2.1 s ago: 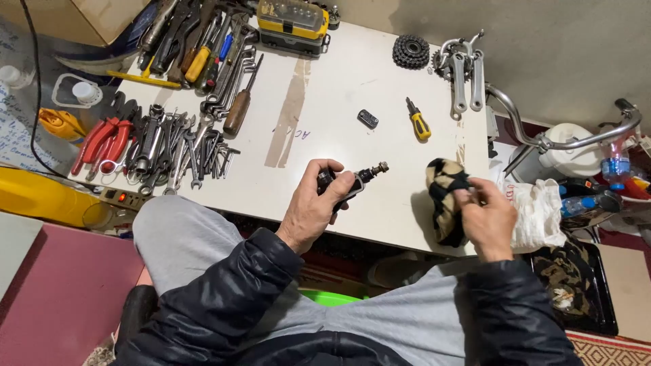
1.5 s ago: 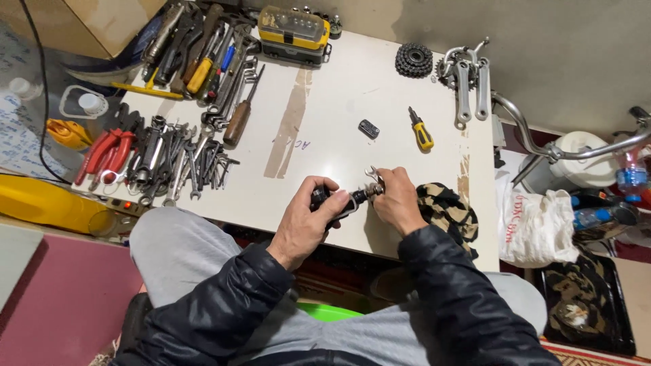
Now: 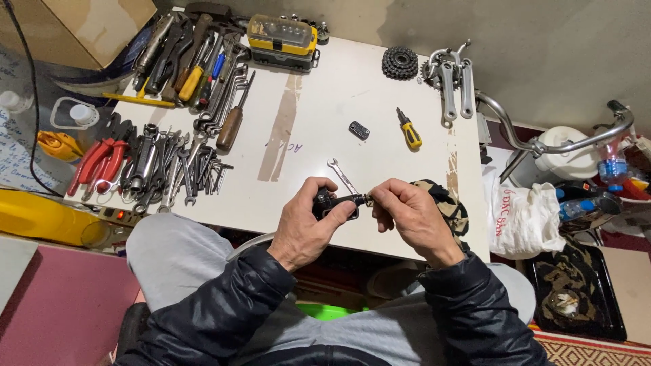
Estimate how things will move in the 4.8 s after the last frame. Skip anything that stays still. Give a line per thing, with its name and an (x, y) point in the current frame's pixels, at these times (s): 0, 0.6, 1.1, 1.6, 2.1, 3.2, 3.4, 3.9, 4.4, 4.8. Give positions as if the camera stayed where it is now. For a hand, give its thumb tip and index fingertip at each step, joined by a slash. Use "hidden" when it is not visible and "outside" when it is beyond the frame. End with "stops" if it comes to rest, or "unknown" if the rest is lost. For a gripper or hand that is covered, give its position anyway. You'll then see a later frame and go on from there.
small metal banjo bolt: (368, 199) (371, 198) (377, 201) (377, 203) (382, 202) (383, 210) (382, 210) (385, 202) (381, 210) (389, 203)
left hand: (352, 203)/(334, 190) (351, 205)/(333, 191) (353, 207)/(336, 192) (363, 212)/(343, 192) (361, 212)/(343, 193) (363, 217)/(348, 194) (359, 204)/(349, 194) (363, 213)/(345, 190) (365, 214)/(349, 196) (372, 222)/(349, 188)
right hand: (375, 190)/(370, 207) (374, 209)/(368, 187) (382, 206)/(375, 196) (387, 202)/(379, 204) (394, 200)/(384, 206) (393, 205)/(383, 206) (388, 214)/(384, 203) (404, 199)/(389, 193) (384, 216)/(380, 209) (404, 198)/(391, 210)

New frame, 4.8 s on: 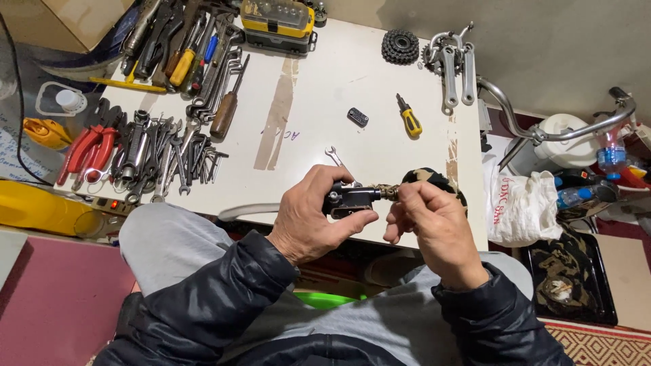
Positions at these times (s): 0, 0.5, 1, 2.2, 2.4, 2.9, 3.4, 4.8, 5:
black brake master cylinder with silver lever: (348, 198) (347, 194) (349, 198) (344, 200) (344, 201) (349, 200) (345, 195) (302, 152) (308, 149)
small metal banjo bolt: (390, 192) (388, 200) (390, 199) (387, 208) (387, 212) (391, 201) (388, 198) (370, 146) (367, 144)
left hand: (373, 212)/(349, 177) (370, 203)/(355, 186) (376, 216)/(354, 184) (369, 215)/(354, 190) (369, 215)/(355, 190) (376, 215)/(355, 179) (372, 211)/(351, 182) (301, 123)/(307, 141) (308, 119)/(313, 139)
right hand: (406, 188)/(392, 200) (395, 205)/(390, 197) (402, 200)/(393, 196) (396, 213)/(387, 202) (398, 220)/(385, 205) (407, 195)/(395, 205) (392, 212)/(389, 194) (362, 150)/(371, 143) (372, 150)/(382, 138)

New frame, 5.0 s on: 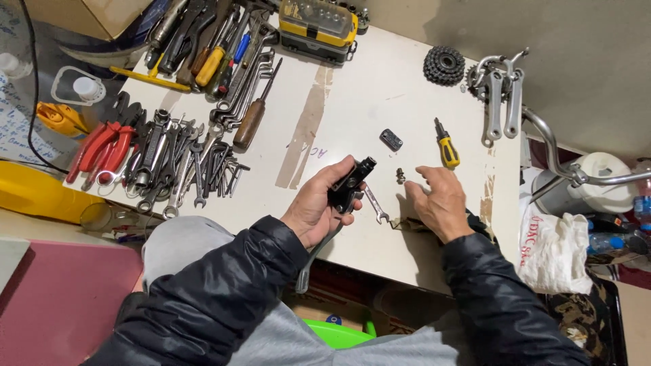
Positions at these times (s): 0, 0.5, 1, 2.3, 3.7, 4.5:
black brake master cylinder with silver lever: (346, 187) (371, 168) (381, 168) (344, 124) (394, 159) (420, 160)
left hand: (351, 156)/(351, 175) (372, 127)/(388, 157) (378, 129)/(396, 162) (338, 86)/(359, 114) (384, 130)/(398, 145) (416, 169)/(406, 132)
right hand: (407, 182)/(418, 171) (451, 200)/(455, 195) (421, 175)/(422, 165) (368, 140)/(372, 137) (404, 175)/(406, 156) (426, 167)/(418, 152)

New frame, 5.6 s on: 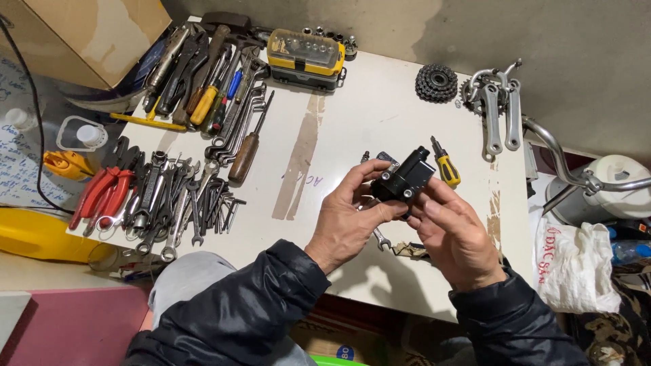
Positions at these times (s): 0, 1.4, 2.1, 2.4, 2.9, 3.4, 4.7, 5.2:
black brake master cylinder with silver lever: (401, 181) (361, 185) (357, 183) (353, 180) (350, 186) (370, 190) (368, 188) (361, 185)
left hand: (408, 209)/(388, 163) (344, 158)/(369, 176) (334, 157)/(362, 175) (330, 157)/(358, 173) (321, 155)/(363, 179) (347, 160)/(375, 178) (365, 181)/(377, 162) (346, 168)/(368, 170)
right hand: (425, 203)/(410, 168) (407, 194)/(406, 188) (373, 218)/(369, 199) (374, 221)/(366, 204) (367, 225)/(372, 204) (377, 216)/(388, 224) (362, 239)/(394, 183) (369, 238)/(383, 178)

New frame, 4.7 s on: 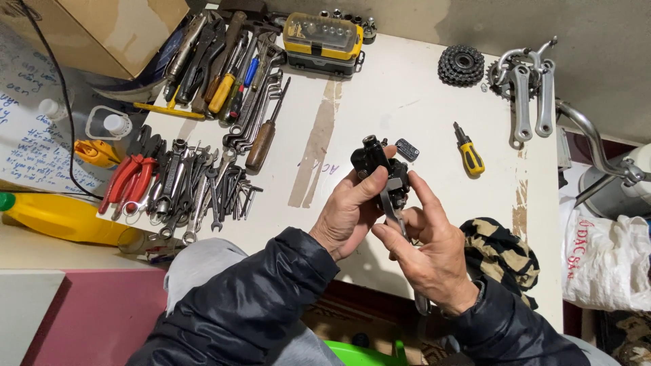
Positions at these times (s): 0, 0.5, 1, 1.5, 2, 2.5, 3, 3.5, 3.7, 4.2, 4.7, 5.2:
black brake master cylinder with silver lever: (384, 177) (377, 174) (363, 153) (357, 126) (351, 110) (368, 122) (370, 122) (372, 116) (377, 121) stops
yellow and black stubby screwdriver: (468, 150) (468, 150) (467, 150) (467, 143) (448, 170) (409, 189) (409, 190) (415, 196) (411, 199) (412, 197) (414, 190) (411, 182)
left hand: (381, 169)/(395, 150) (362, 157)/(386, 158) (357, 110)/(382, 136) (343, 80)/(376, 112) (341, 84)/(369, 95) (370, 109)/(385, 108) (374, 115)/(383, 113) (388, 133)/(381, 120) (395, 140)/(383, 122) (403, 136)/(381, 124) (403, 131)/(381, 121) (404, 131)/(384, 118)
right hand: (378, 229)/(412, 172) (386, 228)/(401, 167) (459, 160)/(477, 146) (466, 150)/(473, 148) (451, 186)/(446, 167) (408, 202)/(407, 178) (410, 202)/(407, 179) (426, 193)/(406, 194) (421, 196)/(401, 187) (416, 195)/(400, 182) (415, 194)/(404, 179) (406, 196)/(404, 172)

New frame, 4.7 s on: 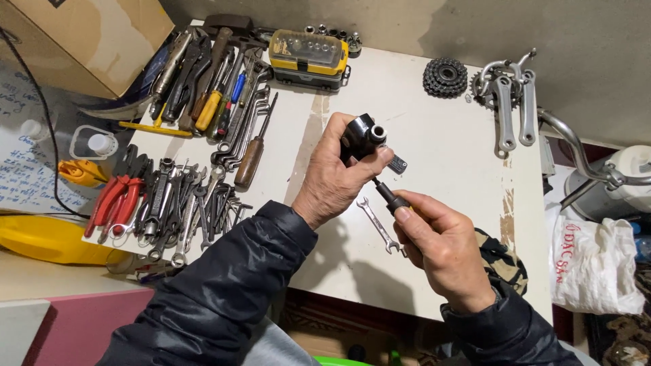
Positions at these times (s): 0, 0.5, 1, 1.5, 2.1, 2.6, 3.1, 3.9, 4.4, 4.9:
black brake master cylinder with silver lever: (360, 139) (360, 140) (359, 146) (356, 139) (357, 141) (357, 143) (359, 144) (363, 148) (364, 150) (368, 152)
yellow and black stubby screwdriver: (400, 208) (395, 202) (425, 201) (422, 193) (420, 193) (417, 199) (419, 201) (417, 214) (417, 213) (412, 218)
left hand: (387, 151)/(366, 142) (388, 150)/(368, 137) (373, 163)/(368, 148) (372, 150)/(364, 122) (373, 149)/(362, 118) (374, 151)/(364, 118) (376, 155)/(368, 125) (379, 161)/(372, 132) (379, 164)/(373, 133) (382, 165)/(374, 134)
right hand: (401, 212)/(390, 196) (393, 214)/(390, 192) (427, 197)/(443, 178) (434, 193)/(439, 181) (439, 194)/(432, 193) (440, 188)/(419, 187) (410, 210)/(422, 184) (425, 203)/(404, 202) (410, 217)/(410, 200) (418, 216)/(408, 206)

